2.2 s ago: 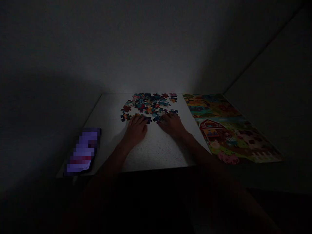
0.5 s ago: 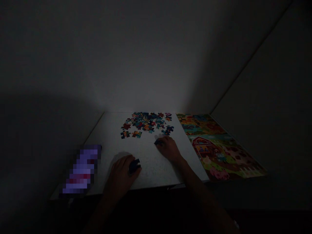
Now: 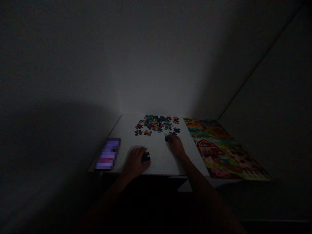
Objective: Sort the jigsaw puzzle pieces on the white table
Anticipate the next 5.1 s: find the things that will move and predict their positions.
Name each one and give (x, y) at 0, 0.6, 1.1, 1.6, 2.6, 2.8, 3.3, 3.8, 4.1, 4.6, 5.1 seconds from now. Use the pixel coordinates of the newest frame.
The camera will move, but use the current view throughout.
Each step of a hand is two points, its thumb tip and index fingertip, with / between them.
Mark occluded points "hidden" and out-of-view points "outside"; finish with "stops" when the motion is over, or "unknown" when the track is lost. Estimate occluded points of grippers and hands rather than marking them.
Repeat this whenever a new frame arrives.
stack of puzzle pieces with dark blue base piece: (146, 157) (144, 156) (144, 154) (143, 155) (146, 155) (147, 156) (150, 154) (161, 150) (159, 150) (158, 152) (156, 152)
green and navy puzzle piece: (167, 138) (157, 136) (157, 136) (156, 138) (147, 152) (147, 155) hidden hidden hidden hidden hidden
left hand: (148, 161)/(147, 150) (142, 159)/(147, 152) (141, 158)/(144, 147) (140, 161)/(146, 147) (143, 158)/(145, 147) (144, 158)/(146, 151) (147, 158)/(151, 154) (158, 153)/(164, 149) (156, 153)/(159, 148) (155, 155)/(158, 148) (152, 155)/(154, 149)
right hand: (169, 141)/(166, 137) (165, 143)/(165, 138) (159, 141)/(160, 134) (157, 141)/(159, 134) (150, 152)/(149, 149) (148, 153)/(147, 151) (179, 132)/(177, 131) (182, 128)/(178, 125) (172, 129)/(174, 125) (168, 130)/(171, 129) (167, 128)/(168, 127)

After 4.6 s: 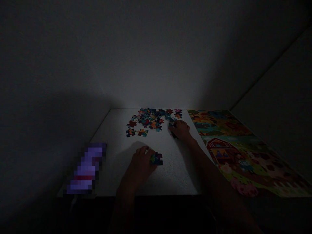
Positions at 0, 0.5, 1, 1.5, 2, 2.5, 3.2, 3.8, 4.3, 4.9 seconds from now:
teal and white puzzle piece: (172, 122) (169, 125) (150, 155) (154, 159) hidden hidden hidden hidden hidden hidden
orange and green puzzle piece: (143, 133) (143, 133) (143, 133) (143, 133) (149, 136) (154, 145) (154, 157) hidden hidden hidden
left hand: (153, 163)/(156, 154) (148, 164)/(151, 155) (149, 164)/(150, 149) (150, 165)/(154, 154) (154, 164)/(154, 154) (151, 162)/(151, 149) (151, 162)/(156, 152) (152, 165)/(158, 153) (153, 164)/(159, 153) (151, 167)/(157, 150)
right hand: (169, 127)/(173, 125) (168, 127)/(169, 125) (149, 157)/(148, 150) (144, 136)/(147, 129) (149, 136)/(149, 130) (152, 142)/(153, 139) (154, 131)/(157, 124) (160, 130)/(161, 123) (150, 124)/(151, 120) (149, 126)/(150, 122)

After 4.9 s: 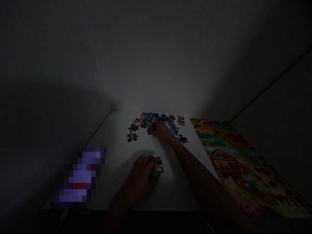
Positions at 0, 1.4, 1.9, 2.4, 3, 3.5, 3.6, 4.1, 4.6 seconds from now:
stack of puzzle pieces with dark blue base piece: (156, 170) (156, 168) (156, 167) (158, 167) (157, 165) stops
red and blue puzzle piece: (151, 129) (159, 164) (156, 166) hidden hidden hidden hidden hidden hidden
teal and yellow puzzle piece: hidden (158, 127) (158, 127) (157, 127) (164, 136) (157, 154) (157, 157) (158, 161) hidden
left hand: (153, 178)/(160, 159) (154, 173)/(155, 156) (155, 172)/(157, 159) (153, 175)/(156, 159) (153, 172)/(155, 158) (154, 169)/(151, 156) (153, 169)/(151, 156) (154, 169)/(156, 154) (154, 170)/(158, 157)
right hand: (151, 132)/(152, 127) (158, 160)/(156, 154) (162, 136)/(161, 137) (156, 130)/(160, 127) (163, 137)/(163, 133) (161, 156)/(153, 148) (161, 157)/(155, 152) (158, 138)/(158, 135) (155, 139)/(160, 134)

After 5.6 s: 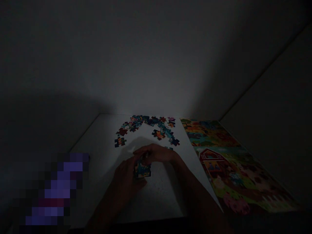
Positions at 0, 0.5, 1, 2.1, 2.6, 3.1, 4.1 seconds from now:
red and navy puzzle piece: (156, 133) (156, 134) (155, 136) (148, 157) (144, 168) hidden hidden
navy patterned puzzle piece: (175, 142) (175, 142) (175, 142) (175, 142) (175, 142) (175, 141) (146, 137)
left hand: (140, 178)/(140, 156) (139, 176)/(144, 164) (141, 178)/(143, 164) (142, 174)/(140, 161) (142, 174)/(143, 160) (142, 174)/(146, 162) (142, 177)/(147, 162)
right hand: (144, 164)/(135, 158) (155, 139)/(159, 133) (156, 139)/(155, 137) (147, 153)/(142, 147) (147, 154)/(147, 153) (172, 143)/(175, 137) (166, 132)/(168, 130)

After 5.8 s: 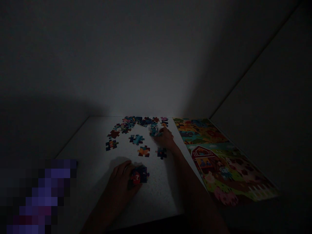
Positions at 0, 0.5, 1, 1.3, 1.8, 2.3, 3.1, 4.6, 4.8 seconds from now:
teal patterned puzzle piece: (155, 132) (148, 138) (148, 138) hidden hidden hidden hidden hidden hidden
light blue puzzle piece: hidden (162, 130) (155, 133) (151, 135) (149, 139) stops
orange and purple puzzle piece: (165, 124) (165, 124) (165, 124) (165, 124) (164, 125) (163, 130) (142, 165) (139, 171) hidden
pink puzzle piece: (164, 120) (164, 120) (164, 120) (164, 120) (164, 120) (164, 120) (164, 120) (164, 130) (164, 132)
right hand: (154, 137)/(159, 132) (164, 130)/(165, 128) (160, 132)/(159, 130) (156, 135)/(156, 131) (161, 128)/(162, 126) (160, 131)/(164, 128) (141, 163)/(137, 158) (164, 133)/(166, 127) (163, 135)/(165, 132)

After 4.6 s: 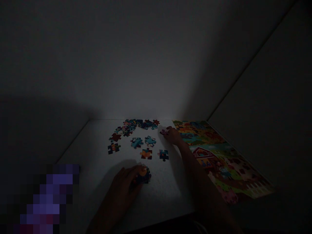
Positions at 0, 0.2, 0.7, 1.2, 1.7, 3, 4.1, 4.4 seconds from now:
pink puzzle piece: (165, 132) (165, 134) (141, 171) (143, 175) hidden hidden hidden hidden
deep blue puzzle piece: hidden hidden (147, 125) (144, 125) (146, 135) (143, 175) hidden hidden
left hand: (137, 182)/(143, 168) (136, 183)/(140, 166) (139, 181)/(139, 160) (139, 184)/(144, 170) (139, 184)/(143, 171) (142, 181)/(143, 164) (146, 180)/(149, 165) (144, 180)/(148, 165)
right hand: (165, 136)/(167, 129) (164, 137)/(165, 134) (143, 172)/(139, 168) (140, 127)/(144, 122) (149, 136)/(149, 130) (154, 132)/(155, 128) unknown

